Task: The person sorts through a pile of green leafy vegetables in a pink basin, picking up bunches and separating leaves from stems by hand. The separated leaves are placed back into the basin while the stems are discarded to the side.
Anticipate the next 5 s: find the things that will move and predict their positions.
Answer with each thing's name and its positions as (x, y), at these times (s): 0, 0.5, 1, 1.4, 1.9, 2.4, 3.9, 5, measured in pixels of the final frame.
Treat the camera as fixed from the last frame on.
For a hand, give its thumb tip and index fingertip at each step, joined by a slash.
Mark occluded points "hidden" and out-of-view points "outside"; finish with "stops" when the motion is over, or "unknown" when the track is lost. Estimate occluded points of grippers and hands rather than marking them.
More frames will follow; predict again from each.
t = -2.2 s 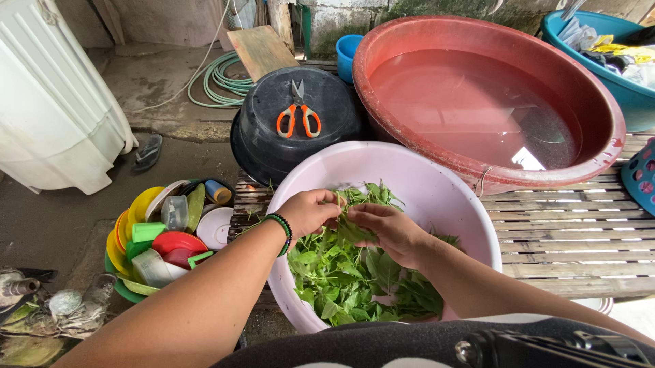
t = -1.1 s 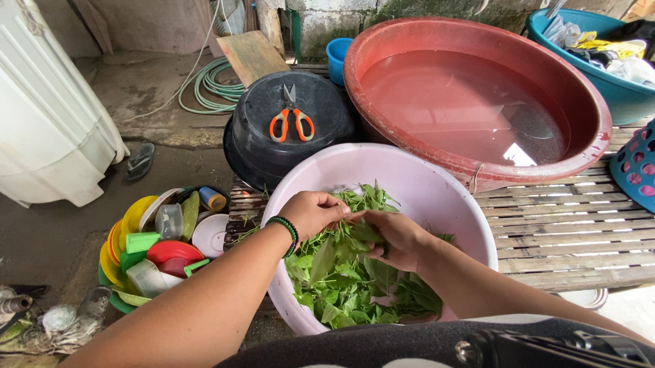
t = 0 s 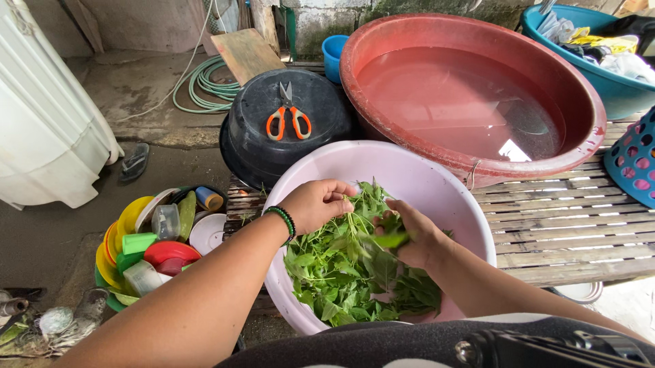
leafy green sprig: (353, 231) (356, 237) (358, 233) (357, 237) (347, 210) (353, 218) hidden hidden
leafy green sprig: hidden hidden hidden hidden hidden hidden (339, 283) (361, 247)
left hand: (351, 206)/(356, 194) (348, 207)/(353, 197) (352, 200)/(357, 195) (351, 204)/(357, 196) (346, 204)/(349, 197) (353, 208)/(359, 203) (276, 230)/(283, 221) (357, 227)/(351, 225)
right hand: (390, 203)/(389, 213) (358, 228)/(352, 227) (359, 223)/(350, 225) (354, 216)/(348, 225) (359, 217)/(353, 227) (365, 218)/(361, 223) (332, 286)/(335, 285) (354, 228)/(351, 239)

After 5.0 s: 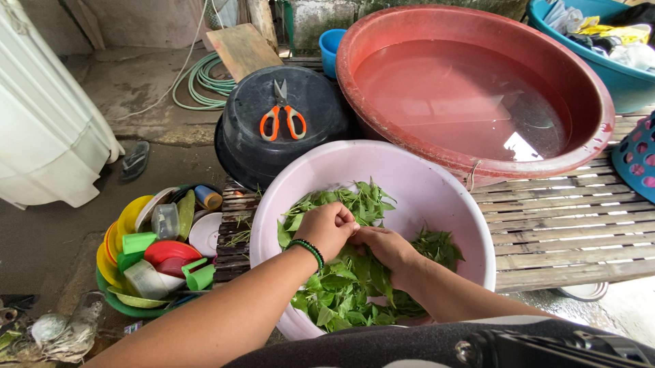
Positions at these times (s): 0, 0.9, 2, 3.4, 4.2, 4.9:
leafy green sprig: hidden hidden (367, 243) (344, 220) (345, 218) (338, 220)
left hand: (354, 227)/(349, 225) (345, 220)/(339, 222) (299, 209)/(306, 219) (333, 196)/(333, 202) (348, 201)/(346, 207) (345, 210)/(351, 218)
right hand: (351, 229)/(348, 239) (347, 234)/(340, 244) (363, 232)/(359, 236) (358, 238)/(354, 244) (355, 228)/(346, 232) (392, 217)/(382, 217)

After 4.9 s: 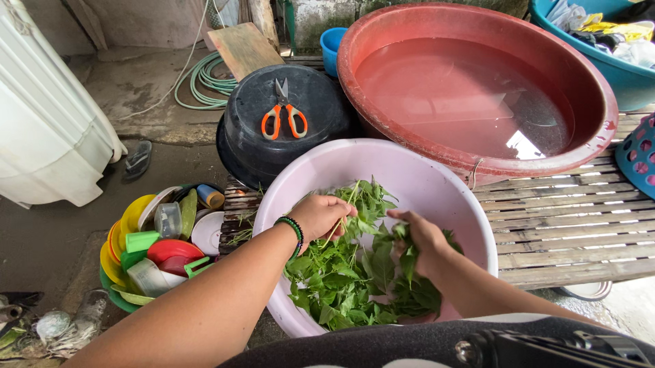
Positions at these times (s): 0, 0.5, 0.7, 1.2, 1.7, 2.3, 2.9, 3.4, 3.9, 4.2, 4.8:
leafy green sprig: (341, 219) (348, 228) (345, 226) (343, 230) (344, 227) (340, 231) (342, 232) hidden hidden hidden hidden
left hand: (347, 208)/(354, 216) (355, 211)/(342, 212) (350, 206)/(342, 208) (337, 207)/(335, 210) (338, 211)/(347, 215) (332, 212)/(336, 221) (338, 216)/(330, 224) (277, 162)/(272, 166) (332, 211)/(331, 207) (321, 202)/(319, 201) (259, 176)/(237, 177)
right hand: (395, 215)/(384, 215) (357, 225)/(349, 229) (352, 222)/(344, 228) (354, 232)/(340, 236) (358, 215)/(349, 217) (353, 227)/(347, 234) (349, 226)/(338, 233) (397, 221)/(386, 229) (334, 215)/(326, 225) (331, 208)/(328, 220) (386, 209)/(394, 219)

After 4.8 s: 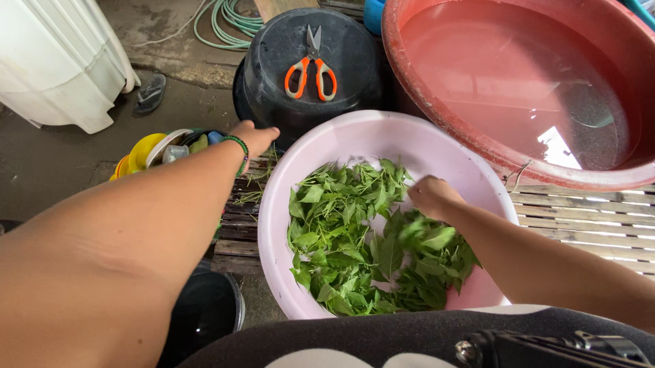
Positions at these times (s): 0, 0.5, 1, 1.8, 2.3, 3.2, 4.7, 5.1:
leafy green sprig: hidden (385, 185) (358, 190) (374, 183) (386, 192) (393, 189) (371, 193) (372, 198)
handful of plucked green leaves: hidden hidden hidden hidden (428, 210) (428, 222) (414, 239) (400, 241)
left hand: (277, 130)/(252, 126) (291, 138)/(283, 120) (362, 146)/(357, 156) (378, 165)/(371, 172) (393, 170)/(387, 175) (407, 164)/(405, 174) (377, 153)/(382, 157) (386, 159)/(392, 166)
right hand: (408, 190)/(414, 201) (384, 177)/(383, 177) (377, 161)/(369, 160) (382, 187)/(376, 192) (422, 188)/(415, 189) (431, 200)/(419, 199) (398, 201)/(385, 206) (382, 212)/(383, 216)

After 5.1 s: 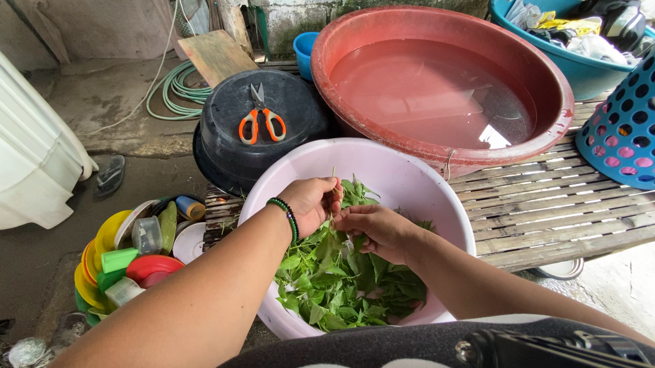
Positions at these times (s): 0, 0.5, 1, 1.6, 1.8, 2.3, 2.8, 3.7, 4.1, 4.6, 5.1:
leafy green sprig: (334, 217) (328, 178) (335, 178) (320, 185) (306, 189) (273, 200) (316, 196) hidden hidden hidden hidden
leafy green sprig: hidden hidden hidden hidden hidden hidden hidden hidden hidden (357, 260) (339, 248)
handful of plucked green leaves: (359, 241) (361, 238) (356, 239) (347, 239) (340, 253) (327, 265) (366, 250) hidden hidden hidden hidden
left hand: (334, 180)/(340, 184) (331, 169)/(338, 167) (340, 168)/(344, 169) (324, 169)/(329, 173) (307, 175)/(314, 178) (269, 185)/(277, 185) (314, 186)/(320, 187) (229, 210)/(226, 206) (250, 185)/(254, 174) (328, 232)/(322, 247) (312, 217)/(314, 224)
right hand: (339, 221)/(341, 224) (350, 217)/(341, 221) (351, 218)/(345, 223) (339, 220)/(332, 228) (329, 233)/(326, 241) (303, 246)/(300, 242) (345, 234)/(345, 238) (348, 341)/(353, 341) (356, 336)/(355, 340) (367, 236)/(368, 239) (361, 246)/(354, 244)

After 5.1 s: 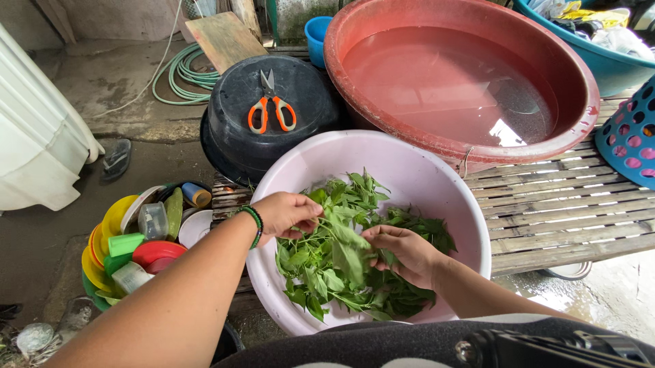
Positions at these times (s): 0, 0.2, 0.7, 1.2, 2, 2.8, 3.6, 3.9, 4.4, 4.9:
leafy green sprig: (346, 243) (317, 253) (345, 214) (340, 221) (349, 219) (350, 212) (361, 208) (350, 215) (353, 206) hidden
left hand: (320, 211)/(321, 218) (294, 238)/(297, 231) (343, 188)/(344, 191) (344, 195)/(331, 185) (349, 188)/(351, 195) (357, 178)/(357, 183) (365, 188)/(356, 199) (357, 188)/(349, 205) (359, 181)/(357, 196) (245, 183)/(237, 164)
right hand: (369, 242)/(362, 240) (369, 236)/(363, 237) (365, 223)/(354, 228) (362, 229)/(343, 228) (365, 234)/(356, 248) (398, 211)/(388, 215) (383, 197)/(376, 200) (350, 219)/(342, 223) (364, 207)/(358, 213) (310, 248)/(301, 256)

